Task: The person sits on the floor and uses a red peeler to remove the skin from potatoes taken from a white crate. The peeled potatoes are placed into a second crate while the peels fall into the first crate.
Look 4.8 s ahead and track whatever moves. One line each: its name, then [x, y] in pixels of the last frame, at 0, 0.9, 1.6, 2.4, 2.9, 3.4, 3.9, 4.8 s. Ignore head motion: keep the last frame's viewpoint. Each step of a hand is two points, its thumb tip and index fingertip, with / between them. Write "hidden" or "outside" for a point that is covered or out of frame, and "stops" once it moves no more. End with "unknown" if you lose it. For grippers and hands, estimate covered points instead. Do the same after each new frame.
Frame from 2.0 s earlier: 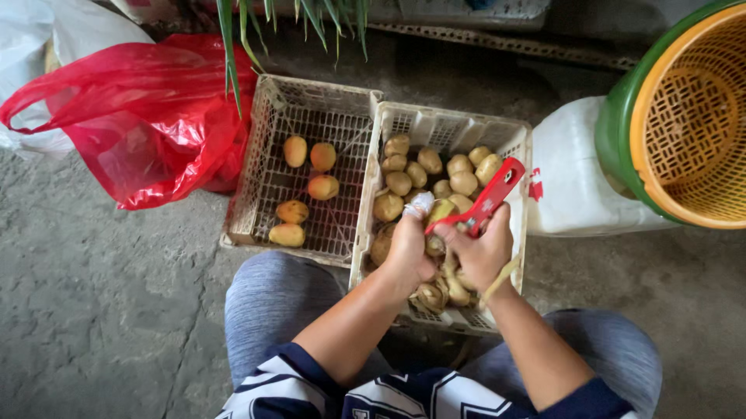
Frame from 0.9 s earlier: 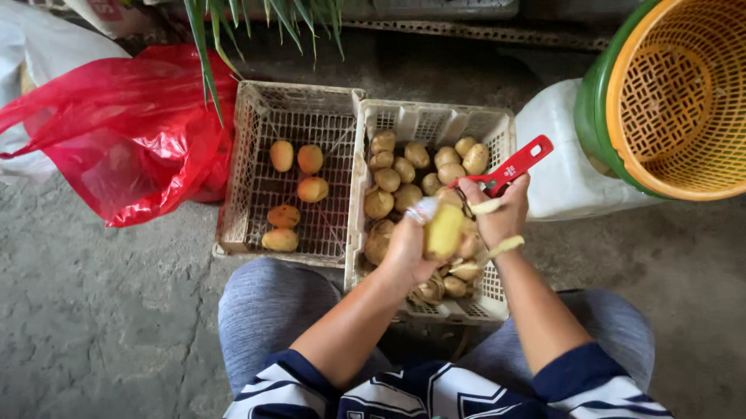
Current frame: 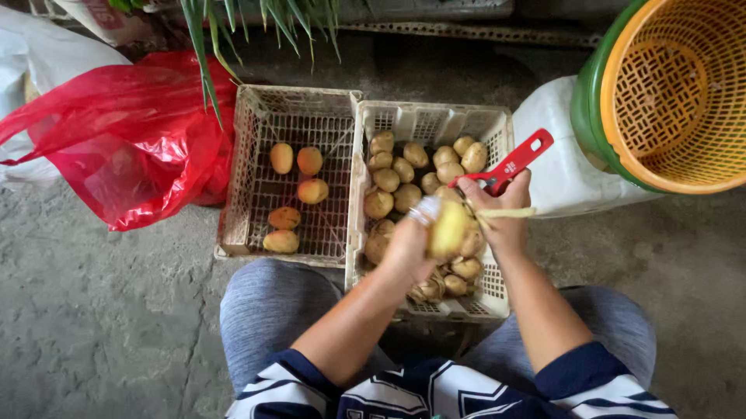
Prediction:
red peeler: [509, 165] [508, 171] [492, 193] [497, 188] [490, 191] [501, 177] [508, 170] [488, 164]
potato: [448, 228] [454, 238] [437, 213] [430, 217] [434, 214] [435, 228] [450, 238] [433, 220]
left hand: [430, 204]/[444, 207] [443, 202]/[458, 204] [420, 188]/[437, 195] [410, 189]/[430, 192] [420, 189]/[441, 197] [422, 195]/[442, 201] [435, 201]/[451, 204] [439, 238]/[435, 206]
right hand: [459, 178]/[498, 171] [458, 179]/[496, 170] [441, 217]/[480, 189] [442, 215]/[487, 184] [437, 215]/[477, 195] [453, 196]/[497, 169] [461, 179]/[497, 171] [466, 195]/[492, 177]

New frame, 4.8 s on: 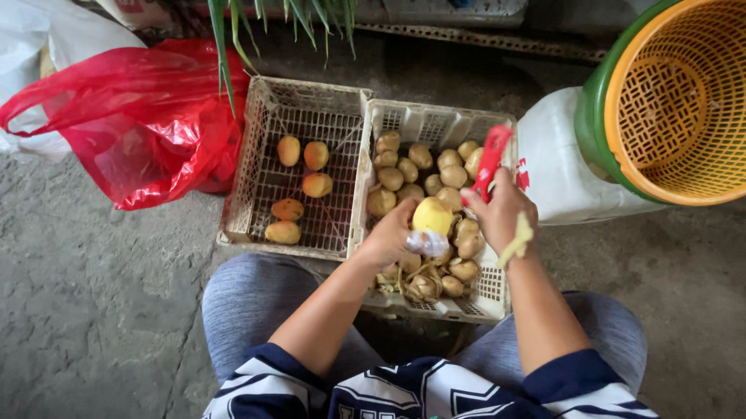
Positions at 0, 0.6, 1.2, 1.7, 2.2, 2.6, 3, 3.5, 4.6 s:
red peeler: [488, 165] [498, 170] [491, 183] [489, 177] [493, 183] [514, 165] [508, 183] [502, 173] [493, 178]
potato: [432, 219] [439, 227] [438, 229] [438, 228] [440, 224] [417, 209] [428, 210] [439, 220] [436, 225]
left hand: [438, 236]/[435, 204] [448, 252]/[450, 218] [448, 251]/[433, 217] [424, 242]/[425, 213] [449, 240]/[433, 203] [420, 201]/[415, 176] [415, 200]/[423, 191] [445, 228]/[448, 218] [432, 239]/[426, 207]
right hand: [466, 195]/[492, 178] [456, 189]/[485, 174] [449, 203]/[482, 173] [449, 197]/[480, 176] [463, 193]/[479, 179] [468, 188]/[510, 183] [471, 198]/[497, 178] [459, 191]/[490, 170] [454, 190]/[486, 168]

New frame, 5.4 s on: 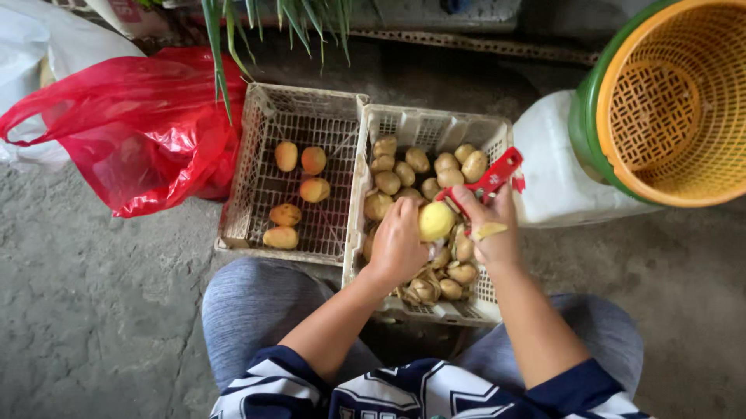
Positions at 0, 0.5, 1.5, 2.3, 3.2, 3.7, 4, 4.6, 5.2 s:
red peeler: [487, 182] [516, 168] [500, 173] [485, 170] [487, 180] [524, 170] [501, 174] [462, 178] [474, 166]
potato: [435, 221] [425, 215] [434, 233] [412, 208] [263, 180] stops
large potato: [369, 243] [369, 243] [369, 243] hidden [371, 237] [414, 218] [422, 218] [418, 229] [421, 227]
left hand: [432, 237]/[418, 202] [433, 234]/[428, 198] [431, 222]/[440, 216] [428, 224]/[401, 191] [381, 240]/[376, 232] [403, 199]/[413, 199] [409, 191]/[423, 198] [404, 195]/[421, 200] [408, 200]/[428, 203]
right hand: [461, 187]/[475, 172] [466, 179]/[504, 176] [459, 192]/[486, 174] [449, 188]/[490, 169] [471, 194]/[491, 185] [535, 174]/[517, 181] [475, 193]/[485, 182] [417, 209]/[454, 186] [433, 178]/[467, 166]

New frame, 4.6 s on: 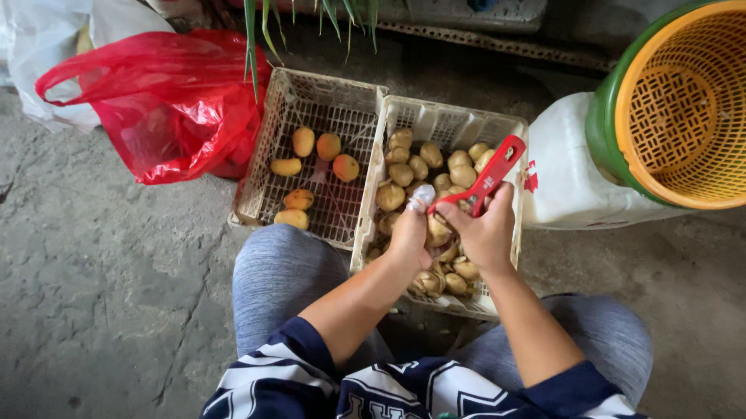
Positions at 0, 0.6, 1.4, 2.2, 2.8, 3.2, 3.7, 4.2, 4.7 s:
red peeler: [487, 179] [499, 169] [526, 168] [497, 176] [494, 177] [507, 183] [511, 180] [502, 182] [508, 181]
large potato: [437, 227] [441, 227] [450, 227] [436, 216] [435, 213] [443, 213] [445, 217] [442, 210] [440, 214]
left hand: [424, 193]/[441, 200] [428, 198]/[448, 203] [437, 199]/[456, 205] [424, 190]/[446, 195] [429, 189]/[446, 191] [425, 184]/[434, 184] [435, 190]/[450, 194] [425, 191]/[446, 191] [423, 187]/[452, 201]
right hand: [440, 206]/[478, 187] [457, 178]/[491, 169] [474, 169]/[514, 168] [449, 196]/[485, 182] [454, 193]/[486, 184] [460, 200]/[500, 175] [468, 193]/[496, 175] [451, 207]/[488, 190] [460, 198]/[498, 178]

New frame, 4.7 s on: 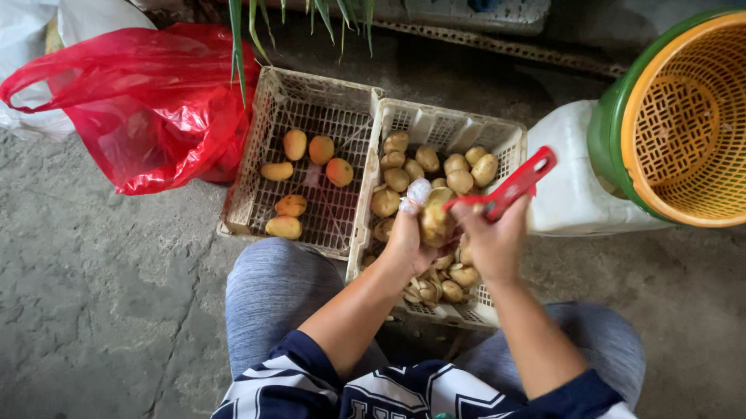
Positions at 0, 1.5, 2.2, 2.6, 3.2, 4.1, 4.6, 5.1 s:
red peeler: [512, 187] [514, 172] [505, 171] [501, 187] [510, 179] [508, 178] [498, 186] [494, 189]
left hand: [422, 190]/[451, 204] [430, 198]/[448, 198] [419, 192]/[438, 195] [415, 186]/[427, 187] [427, 199]/[448, 203] [455, 247]/[454, 215] [455, 250]/[439, 212] [439, 241]/[429, 207]
right hand: [462, 205]/[501, 184] [465, 178]/[502, 178] [458, 188]/[498, 173] [444, 212]/[483, 186] [469, 196]/[491, 177] [459, 208]/[496, 186] [452, 213]/[487, 189] [443, 221]/[479, 193]

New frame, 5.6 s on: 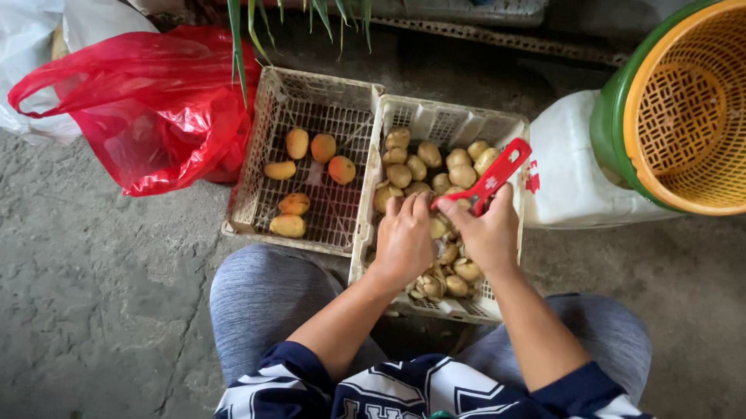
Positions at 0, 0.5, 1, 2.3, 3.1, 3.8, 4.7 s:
red peeler: [491, 179] [512, 170] [506, 178] [495, 199] [502, 181] [496, 167] [498, 169]
large potato: [436, 223] [438, 215] [442, 220] [425, 182] [444, 223] [444, 229] [459, 238]
left hand: [419, 231]/[420, 191] [429, 232]/[429, 189] [442, 237]/[434, 195] [399, 171]/[410, 166] [465, 247]/[456, 207] [457, 256]/[443, 215] [453, 258]/[445, 204]
right hand: [442, 204]/[479, 194] [465, 188]/[493, 177] [470, 188]/[491, 171] [489, 202]/[485, 196] [455, 214]/[492, 181] [453, 184]/[491, 168] [456, 186]/[490, 172]

